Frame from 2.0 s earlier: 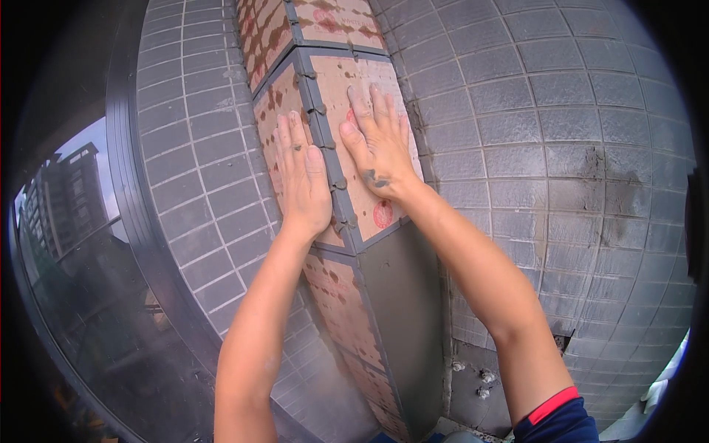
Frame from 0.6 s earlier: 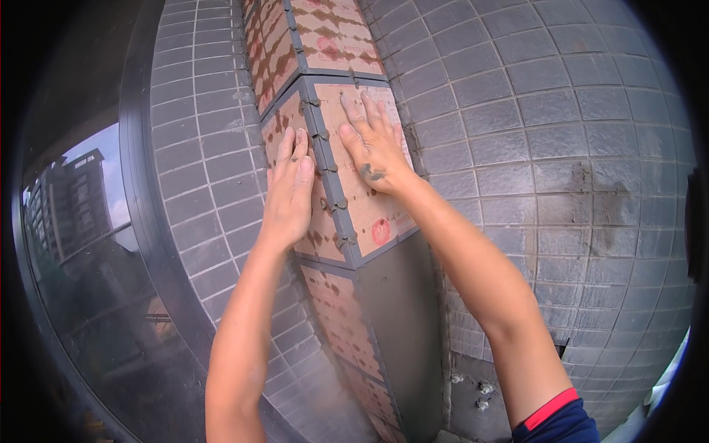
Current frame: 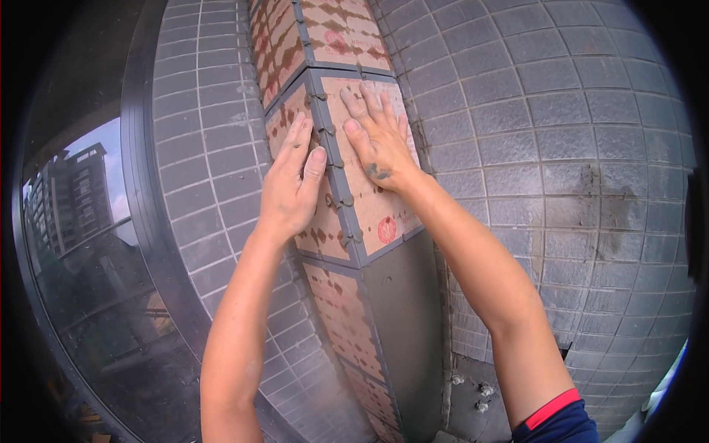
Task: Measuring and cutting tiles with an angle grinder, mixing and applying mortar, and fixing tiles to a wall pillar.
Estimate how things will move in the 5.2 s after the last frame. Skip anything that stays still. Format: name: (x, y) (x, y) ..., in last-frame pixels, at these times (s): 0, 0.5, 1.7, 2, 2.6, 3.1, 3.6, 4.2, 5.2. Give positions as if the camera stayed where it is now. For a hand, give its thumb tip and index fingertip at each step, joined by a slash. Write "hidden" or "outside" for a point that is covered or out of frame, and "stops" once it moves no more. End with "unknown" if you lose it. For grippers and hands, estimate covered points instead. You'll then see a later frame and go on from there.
left hand: (320, 151)/(306, 122) (322, 145)/(303, 112) (319, 154)/(311, 123) (320, 153)/(308, 121) (324, 165)/(318, 145) (325, 178)/(316, 141) (316, 208)/(302, 174) (361, 290)/(341, 245) outside

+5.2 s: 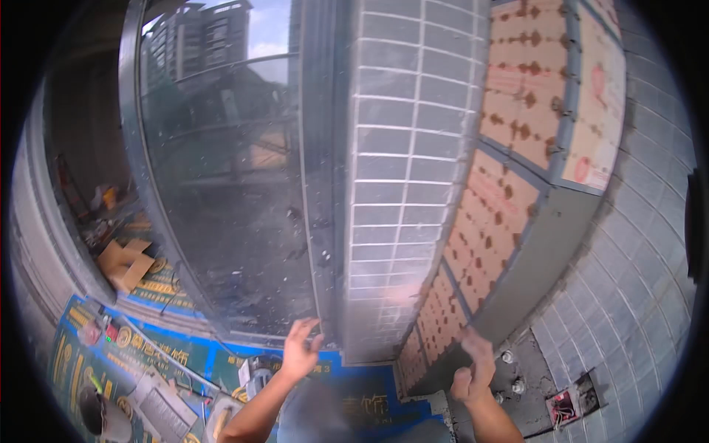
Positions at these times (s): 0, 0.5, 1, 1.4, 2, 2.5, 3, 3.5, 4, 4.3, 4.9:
steel trowel with yellow-green handle: hidden (96, 402) (96, 402) (96, 402) (98, 408) (90, 408) (95, 419) (95, 409) (147, 401) (94, 382) (122, 391)
left hand: (320, 337)/(319, 321) outside outside outside stops
right hand: (460, 371)/(465, 340) (318, 390)/(314, 383) (206, 396)/(200, 388) (116, 393)/(103, 385) (98, 391)/(96, 388) (89, 400)/(86, 395) (94, 413)/(91, 400) (96, 396)/(103, 394) (161, 401)/(160, 395) (113, 392)/(114, 387) (139, 391)/(132, 386)

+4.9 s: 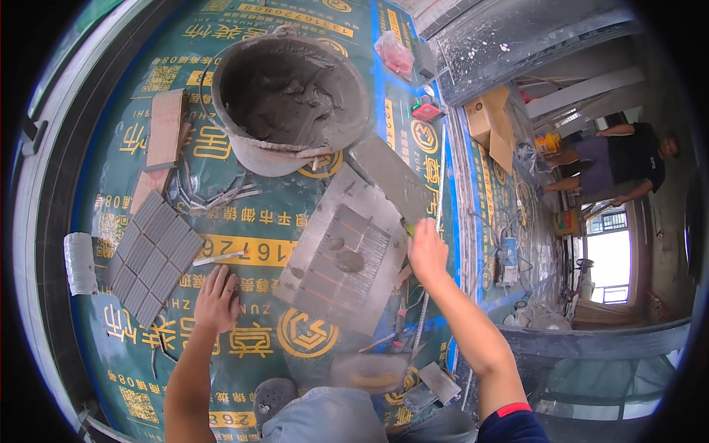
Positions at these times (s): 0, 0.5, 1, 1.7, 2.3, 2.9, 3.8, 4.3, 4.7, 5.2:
steel trowel with yellow-green handle: (399, 188) (351, 128) (372, 271) (380, 259) (376, 241) (390, 236) (380, 305) (384, 313) (380, 322) (370, 315)
left hand: (234, 301)/(232, 276) (233, 301)/(231, 276) (230, 298)/(229, 274) (298, 320)/(302, 291) unknown
right hand: (411, 236)/(416, 218) (393, 141)/(378, 164) (398, 290)/(395, 303) (391, 286)/(400, 279) (381, 272)/(394, 269) (397, 260)/(409, 256) (402, 328)/(392, 338) (409, 338)/(399, 348) (403, 341)/(392, 348) (390, 333)/(371, 337)

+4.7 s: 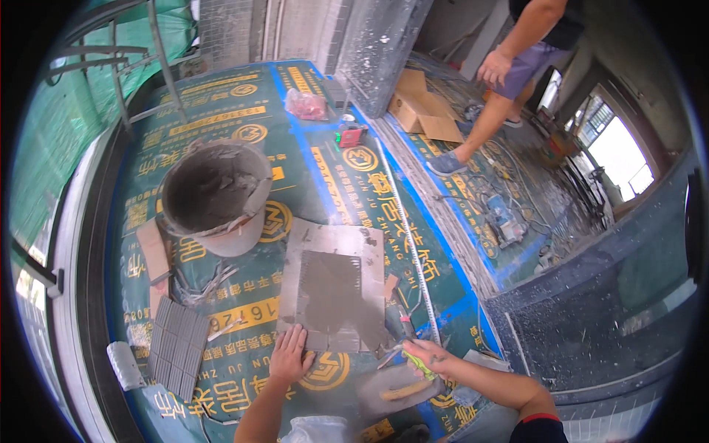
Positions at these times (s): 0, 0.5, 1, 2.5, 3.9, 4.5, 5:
steel trowel with yellow-green handle: (377, 333) (363, 330) (509, 221) (332, 289) (339, 300) (357, 293) (383, 273)
right hand: (404, 342)/(402, 352) (382, 339)/(377, 350) (518, 242)/(501, 248) (350, 285)/(357, 298) (355, 329)/(367, 320) (365, 311)/(374, 312) (386, 297)/(399, 299)

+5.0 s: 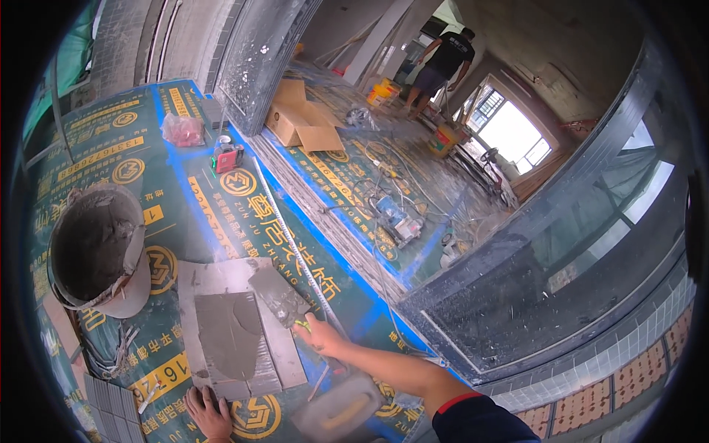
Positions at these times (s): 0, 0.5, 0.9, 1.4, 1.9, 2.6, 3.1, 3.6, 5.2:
steel trowel with yellow-green handle: (285, 302) (272, 303) (270, 301) (263, 293) (239, 307) (218, 365) (256, 333) (268, 408) (263, 373)
left hand: (220, 402)/(203, 390) (220, 402)/(202, 390) (220, 402)/(202, 390) (223, 402)/(204, 389) (226, 401)/(207, 387) (222, 401)/(202, 388) (214, 402)/(200, 388) (206, 404)/(196, 389) (199, 407)/(193, 394)
right hand: (294, 327)/(308, 325) (287, 323)/(300, 319) (285, 328)/(294, 317) (290, 316)/(296, 304) (263, 317)/(272, 304) (241, 354)/(256, 355) (271, 320)/(285, 330) (291, 393)/(301, 389) (289, 380)/(294, 377)

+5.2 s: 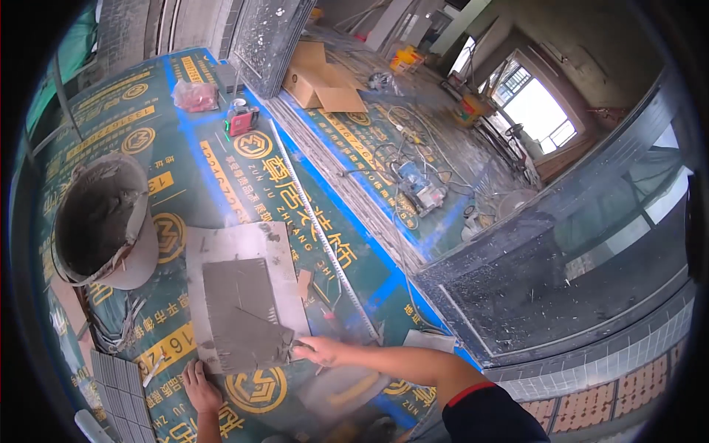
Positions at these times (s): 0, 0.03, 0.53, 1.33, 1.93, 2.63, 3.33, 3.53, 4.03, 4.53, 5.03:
steel trowel with yellow-green handle: (271, 341) (274, 339) (320, 303) (279, 302) (259, 343) (252, 302) (267, 263) (285, 247) (278, 369) (274, 350) (267, 334)
right hand: (298, 349)/(304, 346) (300, 348)/(305, 344) (349, 324)/(356, 312) (302, 295)/(314, 304) (292, 353)/(301, 341) (282, 318)/(288, 303) (289, 273)/(300, 266) (305, 254)/(316, 253) (305, 363)/(309, 353) (306, 355)/(311, 342) (300, 357)/(308, 346)

